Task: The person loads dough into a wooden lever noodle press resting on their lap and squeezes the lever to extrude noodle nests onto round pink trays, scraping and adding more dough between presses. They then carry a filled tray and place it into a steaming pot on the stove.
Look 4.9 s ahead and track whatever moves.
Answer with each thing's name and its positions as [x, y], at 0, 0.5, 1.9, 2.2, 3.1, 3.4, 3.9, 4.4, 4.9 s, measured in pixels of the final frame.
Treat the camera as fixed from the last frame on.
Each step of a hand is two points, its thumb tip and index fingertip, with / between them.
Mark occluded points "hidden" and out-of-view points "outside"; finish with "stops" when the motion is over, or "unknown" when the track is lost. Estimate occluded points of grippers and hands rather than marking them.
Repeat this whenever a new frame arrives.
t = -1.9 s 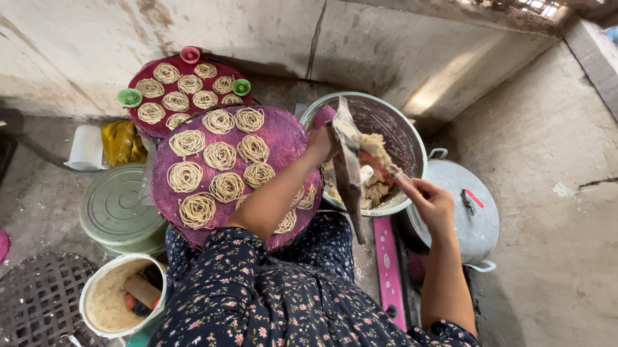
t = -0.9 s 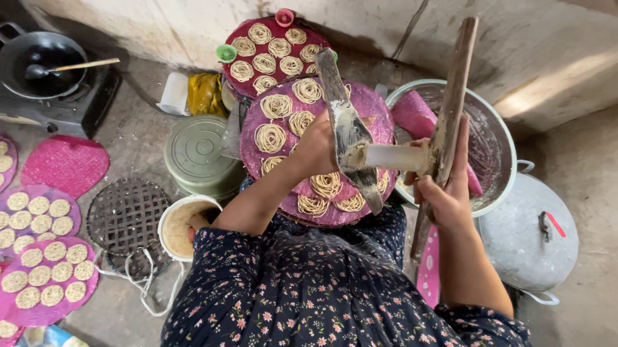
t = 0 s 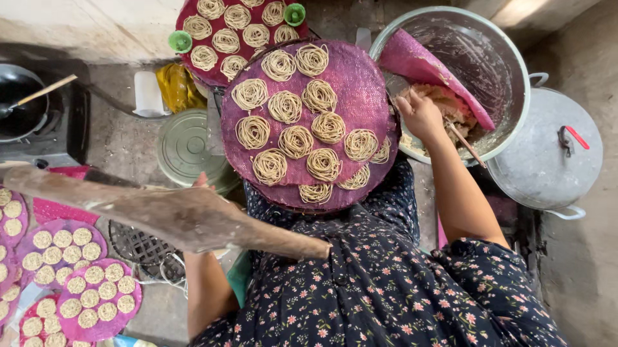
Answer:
wooden press half with metal barrel: [250, 175] [176, 202] [403, 140] [368, 121] [376, 109] [357, 129] [355, 118] [369, 96] [361, 87]
wooden press half with plunger: [183, 217] [148, 231] [464, 105] [405, 106] [418, 108] [402, 131] [392, 125] [405, 93] [400, 93]
round tray with purple mats and noodle nests: [309, 125] [303, 126] [276, 126] stops
left hand: [229, 199]/[218, 180] [230, 205]/[215, 181] [392, 71]/outside [314, 15]/[349, 17] unknown
right hand: [394, 100]/[405, 89] [390, 146]/[389, 150] [526, 179]/[436, 163] [446, 160]/[400, 139] [453, 174]/[431, 150] [449, 191]/[423, 166] [422, 179]/[411, 155] [439, 135]/[422, 142] [436, 142]/[426, 138]

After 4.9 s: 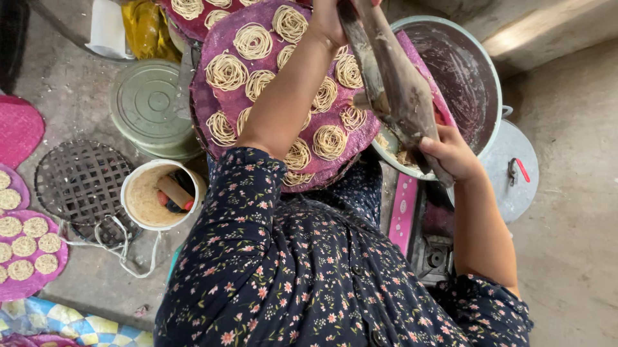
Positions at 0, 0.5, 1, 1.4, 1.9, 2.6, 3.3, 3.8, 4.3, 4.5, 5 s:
wooden press half with metal barrel: [371, 77] [363, 83] [369, 101] [365, 95] [426, 97] [416, 131] [411, 132] [412, 131] hidden hidden hidden
wooden press half with plunger: [406, 92] [399, 97] [397, 113] [394, 109] [453, 97] [432, 127] [426, 118] [427, 117] [422, 116] [416, 112] [416, 112]
left hand: outside outside [366, 6]/[390, 26] [362, 99]/[363, 104] [363, 95]/[357, 75] [193, 82]/[179, 52] [183, 111]/[156, 84] [192, 116]/[210, 112] [199, 107]/[212, 100] [199, 107]/[211, 100] [208, 113]/[218, 101]
right hand: [426, 143]/[414, 139] [418, 148]/[413, 141] [419, 167]/[414, 150] [410, 164]/[405, 152] [445, 149]/[432, 145] [430, 129]/[415, 130] [404, 129]/[417, 122] [402, 132]/[431, 118] [416, 134]/[446, 125] [416, 154]/[439, 146] [370, 185]/[379, 174]

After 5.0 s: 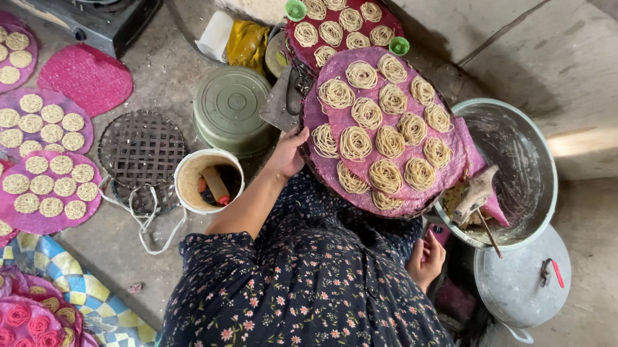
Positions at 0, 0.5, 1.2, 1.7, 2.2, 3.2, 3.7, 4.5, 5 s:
round tray with purple mats and noodle nests: [384, 132] [372, 14] [347, 16] [346, 21] [344, 24] [371, 62] stops
black scalloped plastic pot: hidden [374, 140] [390, 161] [387, 164] [387, 163] [389, 148] [384, 151] [391, 156] [434, 163]
large pale green dough basin: [492, 173] [492, 173] [492, 173] [492, 173] [492, 173] [492, 173] [495, 183] [523, 136] [523, 136]
left hand: [307, 127]/[316, 121] [292, 43]/[300, 31] [310, 42]/[311, 33] [314, 44]/[311, 35] [307, 38]/[305, 35] [344, 143]/[323, 126] [338, 154]/[321, 134] [347, 172]/[333, 144] [398, 175]/[366, 160]
right hand: [420, 239]/[431, 232] [403, 174]/[400, 170] [408, 211]/[410, 204] [405, 209]/[409, 202] [406, 210]/[409, 203] [440, 224]/[431, 219] [476, 236]/[466, 229] [511, 206]/[484, 196] [444, 230]/[443, 221]

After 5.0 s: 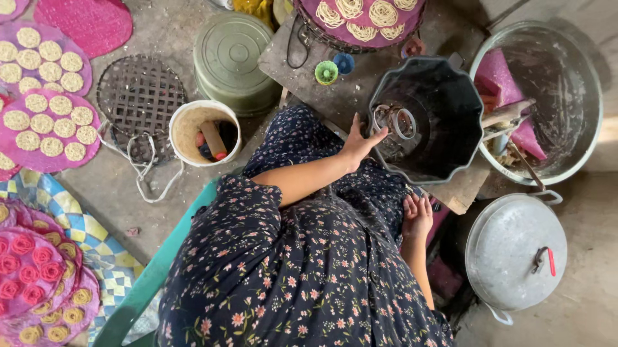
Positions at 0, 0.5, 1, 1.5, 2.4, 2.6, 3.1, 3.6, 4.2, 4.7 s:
black scalloped plastic pot: [426, 120] [428, 117] [428, 117] [428, 117] [428, 117] [428, 117] [428, 117] [428, 117] [428, 117] [412, 122]
small green plastic cup: [326, 72] [326, 72] [332, 70] [333, 66] [337, 85] [323, 89] [353, 95] [388, 102] stops
small blue plastic cup: [344, 64] [344, 64] [344, 64] [344, 64] [334, 81] [331, 86] [360, 97] [393, 109] stops
left hand: [385, 129]/[356, 114] [300, 122]/[303, 112] [343, 84]/[325, 40] [353, 61]/[324, 23] [358, 79]/[321, 53] [344, 87]/[306, 66] [405, 166]/[420, 122] [336, 171]/[340, 155] [339, 153]/[348, 131] [366, 126]/[362, 113]
right hand: [427, 191]/[428, 183] [411, 181]/[418, 175] [389, 173]/[408, 169] [398, 168]/[409, 167] [399, 169]/[411, 170] [399, 171]/[414, 170] [393, 176]/[406, 171] [403, 185]/[413, 176] [394, 268]/[407, 266] [378, 278]/[395, 274]

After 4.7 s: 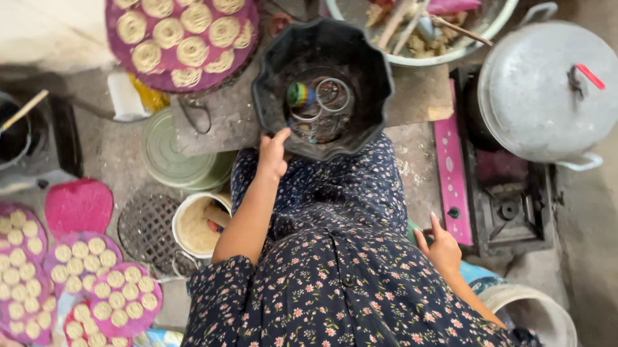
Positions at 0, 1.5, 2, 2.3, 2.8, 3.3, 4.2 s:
black scalloped plastic pot: [323, 89] [296, 76] stops
metal pot lid with red handle: [548, 93] [548, 93] [552, 83] [550, 84] outside outside [515, 324]
left hand: [287, 129]/[280, 118] [321, 84]/[310, 100] unknown
right hand: [417, 234]/[432, 218] [533, 113]/[555, 108] [587, 47]/[597, 55] [590, 46]/[592, 57] outside outside [560, 341]/outside

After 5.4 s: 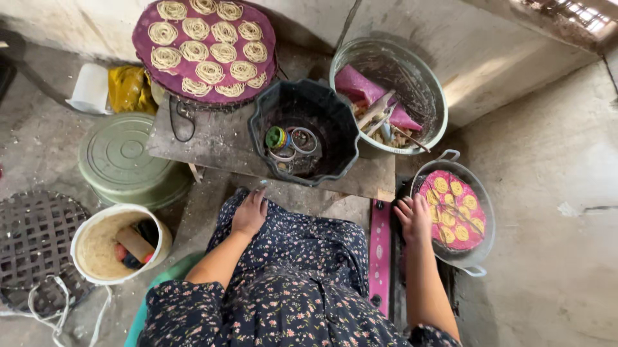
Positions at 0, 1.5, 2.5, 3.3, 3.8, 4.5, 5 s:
black scalloped plastic pot: [304, 131] [366, 154] [298, 129] stops
left hand: [269, 197]/[265, 182] [266, 198]/[264, 185] [245, 207]/[243, 191] [409, 203]/[419, 195] [445, 168]/[452, 166] [459, 191]/[463, 187] [434, 162]/[435, 160]
right hand: [420, 189]/[418, 185] [377, 196]/[373, 194] [361, 240]/[368, 233] [398, 237]/[405, 233] [351, 253]/[358, 247] [361, 255]/[369, 250] [434, 207]/[433, 205]

